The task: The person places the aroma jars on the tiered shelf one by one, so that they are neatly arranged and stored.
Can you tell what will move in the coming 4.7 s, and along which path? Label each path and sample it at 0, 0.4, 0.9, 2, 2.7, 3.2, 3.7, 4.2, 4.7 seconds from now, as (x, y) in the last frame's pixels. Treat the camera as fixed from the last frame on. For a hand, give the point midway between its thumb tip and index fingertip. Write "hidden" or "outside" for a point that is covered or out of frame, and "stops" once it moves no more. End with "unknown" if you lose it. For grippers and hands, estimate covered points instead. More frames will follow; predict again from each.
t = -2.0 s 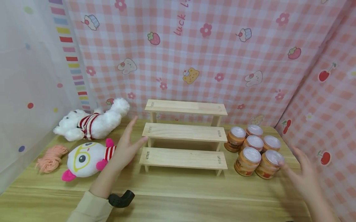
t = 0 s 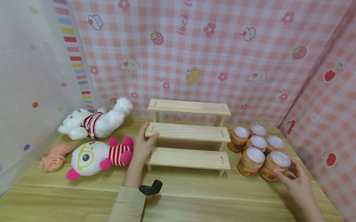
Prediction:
orange aroma jar with white lid: (275, 166) (279, 163) (284, 155) (247, 123) (212, 99) (188, 90) (176, 90) (174, 94) (174, 95)
right hand: (273, 160) (278, 158) (283, 150) (247, 117) (213, 94) (189, 86) (176, 84) (176, 87) (176, 89)

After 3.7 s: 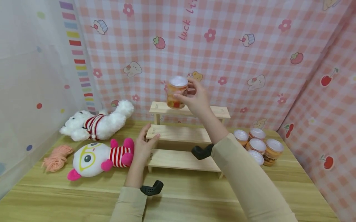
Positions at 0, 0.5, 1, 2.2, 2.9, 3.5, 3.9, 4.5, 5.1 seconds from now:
orange aroma jar with white lid: (256, 158) (256, 158) (256, 158) (256, 158) (256, 158) (256, 158) (256, 158) (256, 158) (249, 163)
right hand: (178, 87) (177, 89) (177, 91) (193, 99) (212, 121) (237, 140) (248, 148) (253, 155) (250, 157)

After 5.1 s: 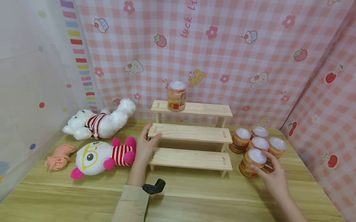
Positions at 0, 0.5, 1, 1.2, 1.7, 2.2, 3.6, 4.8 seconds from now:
orange aroma jar with white lid: (253, 163) (252, 164) (253, 163) (254, 162) (253, 157) (247, 144) (218, 102) (204, 97)
right hand: (252, 156) (252, 157) (253, 156) (254, 155) (253, 150) (248, 137) (218, 95) (204, 90)

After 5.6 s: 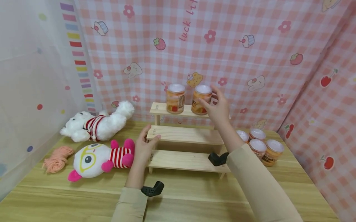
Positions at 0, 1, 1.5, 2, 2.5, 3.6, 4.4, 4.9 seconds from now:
orange aroma jar with white lid: (273, 152) (273, 152) (273, 152) (273, 152) (273, 152) (272, 152) (276, 154) (285, 150)
right hand: (203, 93) (224, 117) (245, 129) (267, 136) (275, 141) (269, 143) (272, 144) (281, 139)

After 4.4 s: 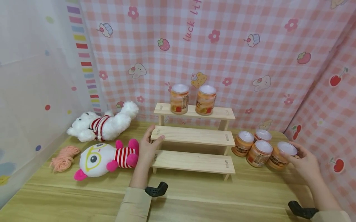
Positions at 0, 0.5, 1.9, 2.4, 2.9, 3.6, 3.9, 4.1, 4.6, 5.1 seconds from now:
orange aroma jar with white lid: (282, 155) (292, 152) (247, 127) (215, 123) (190, 121) (181, 122) (181, 124) stops
right hand: (278, 145) (288, 140) (245, 116) (213, 112) (189, 112) (179, 114) (178, 114) (178, 114) (177, 114) (184, 114)

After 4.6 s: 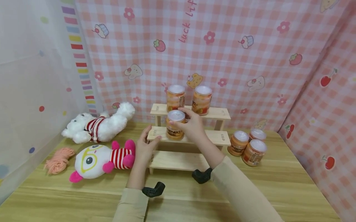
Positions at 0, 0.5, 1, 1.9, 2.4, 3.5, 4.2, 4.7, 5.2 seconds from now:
right hand: (173, 114) (180, 114) (197, 120) (237, 134) (252, 139) (254, 143) (254, 143) (255, 144) (257, 140)

